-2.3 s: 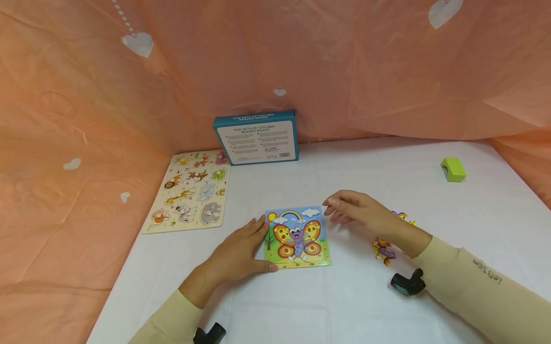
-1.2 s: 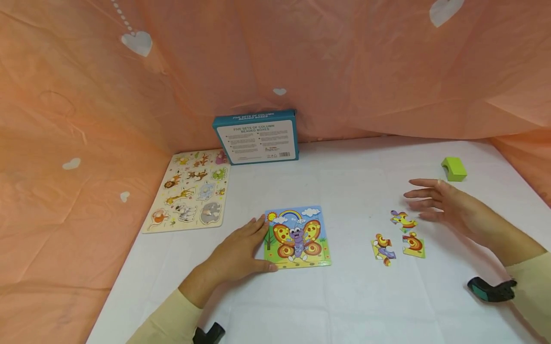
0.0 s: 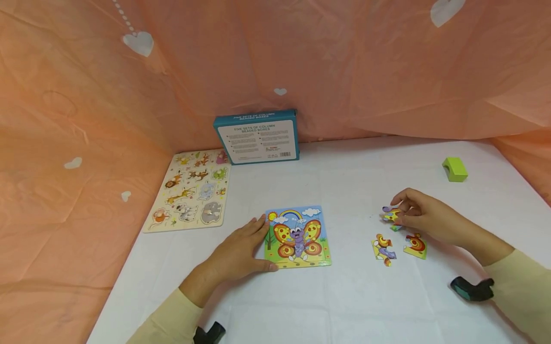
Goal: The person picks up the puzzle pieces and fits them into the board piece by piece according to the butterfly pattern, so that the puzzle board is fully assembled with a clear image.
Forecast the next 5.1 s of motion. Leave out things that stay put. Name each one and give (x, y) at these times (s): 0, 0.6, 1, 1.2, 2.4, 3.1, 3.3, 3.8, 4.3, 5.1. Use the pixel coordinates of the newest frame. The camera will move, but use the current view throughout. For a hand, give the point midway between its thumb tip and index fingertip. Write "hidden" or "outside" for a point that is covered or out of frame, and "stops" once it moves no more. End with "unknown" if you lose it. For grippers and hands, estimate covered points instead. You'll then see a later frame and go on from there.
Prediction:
yellow spotted wing puzzle piece: (392, 216) (345, 224) (320, 233) (313, 232) stops
right hand: (390, 214) (344, 219) (319, 227) (312, 225) (311, 236) (305, 244) (307, 247) (309, 250) (324, 226) (405, 211)

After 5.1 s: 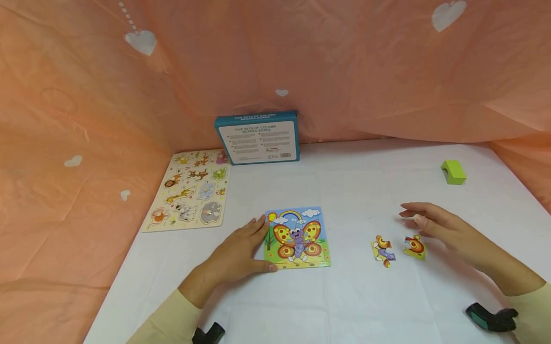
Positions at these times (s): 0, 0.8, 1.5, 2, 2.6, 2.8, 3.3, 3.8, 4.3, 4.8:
orange and green wing puzzle piece: (415, 247) (414, 249) (390, 230) (353, 244) (314, 247) stops
right hand: (405, 213) (408, 252) (385, 229) (347, 237) (310, 240) (313, 239) (314, 264) (318, 258) (363, 222) (395, 219)

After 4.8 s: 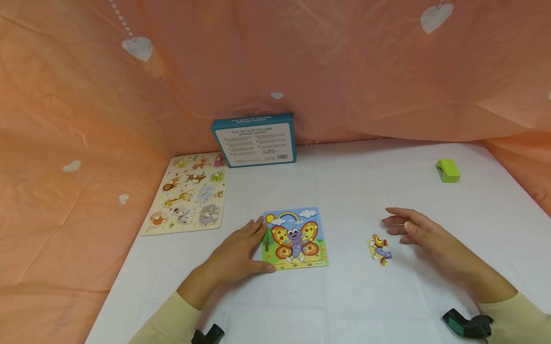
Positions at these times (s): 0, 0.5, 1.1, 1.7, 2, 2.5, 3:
purple and orange puzzle piece: (380, 249) (381, 247) (377, 240) (323, 246) (301, 248) (291, 250) (288, 252)
right hand: (390, 218) (374, 247) (368, 233) (318, 243) (300, 246) (289, 250) (290, 256)

